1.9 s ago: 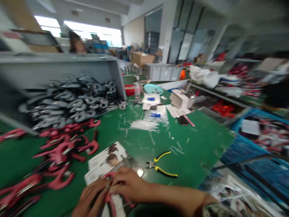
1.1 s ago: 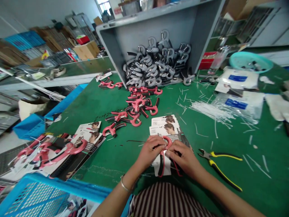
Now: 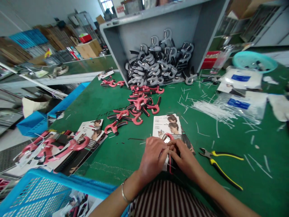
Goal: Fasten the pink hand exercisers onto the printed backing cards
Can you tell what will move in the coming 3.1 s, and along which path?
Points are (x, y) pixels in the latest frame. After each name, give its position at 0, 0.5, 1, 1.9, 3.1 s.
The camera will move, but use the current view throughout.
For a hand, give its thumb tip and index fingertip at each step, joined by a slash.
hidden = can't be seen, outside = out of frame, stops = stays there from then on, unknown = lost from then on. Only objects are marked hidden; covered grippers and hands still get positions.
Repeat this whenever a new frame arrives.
pink hand exerciser: (169, 145) (162, 149) (159, 150) (160, 144) (161, 142)
printed backing card: (168, 145) (161, 148) (159, 153) (162, 147) (162, 145)
left hand: (168, 150)/(169, 152) (167, 167)/(170, 168) (160, 171)/(153, 158) (157, 159)/(159, 158) (156, 158)/(157, 160)
right hand: (170, 150)/(168, 147) (167, 151)/(166, 149) (167, 157)/(165, 156) (162, 157)/(163, 159) (159, 158)/(161, 160)

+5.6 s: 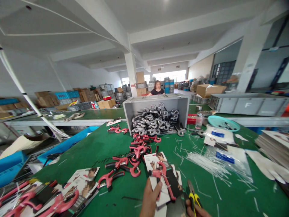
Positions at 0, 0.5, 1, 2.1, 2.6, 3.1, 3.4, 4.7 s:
pink hand exerciser: (162, 174) (163, 174) (164, 176) (177, 187) (176, 186) (173, 181) (171, 179) hidden
printed backing card: (162, 178) (161, 177) (163, 178) (175, 188) (175, 189) (173, 183) (172, 181) hidden
yellow and black cutting pliers: hidden (182, 185) (179, 182) (193, 198) (188, 194) outside (186, 216) (182, 207)
left hand: (161, 180)/(158, 174) (160, 181)/(158, 174) (161, 181)/(160, 175) (170, 188)/(168, 178) (171, 188)/(168, 179) unknown

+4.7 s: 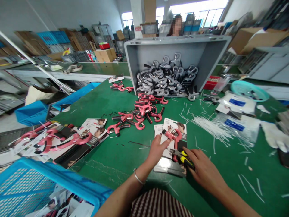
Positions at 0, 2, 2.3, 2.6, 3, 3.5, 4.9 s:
yellow and black cutting pliers: (184, 158) (190, 154) (196, 160) stops
pink hand exerciser: (116, 128) (116, 128) (117, 129) (118, 136) stops
printed backing card: (168, 163) (168, 163) (168, 163) (168, 163) (171, 146) (168, 146) (156, 148)
white zip tie: hidden hidden hidden (214, 142) (216, 142) (176, 151) (170, 142)
right hand: (189, 162)/(183, 149) (186, 157)/(186, 146) (203, 156)/(199, 152) (214, 142)/(216, 147) (216, 148)/(218, 151) (174, 153)/(175, 156) (166, 142)/(165, 140)

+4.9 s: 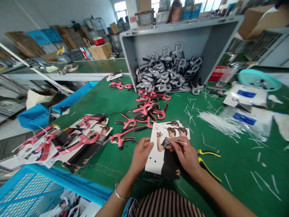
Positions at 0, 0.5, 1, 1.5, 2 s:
printed backing card: (163, 149) (161, 141) stops
white zip tie: (178, 142) (171, 138) (170, 136) (171, 136) (168, 134)
right hand: (173, 143)/(172, 141) (170, 139)/(168, 140) (170, 138)/(166, 138) stops

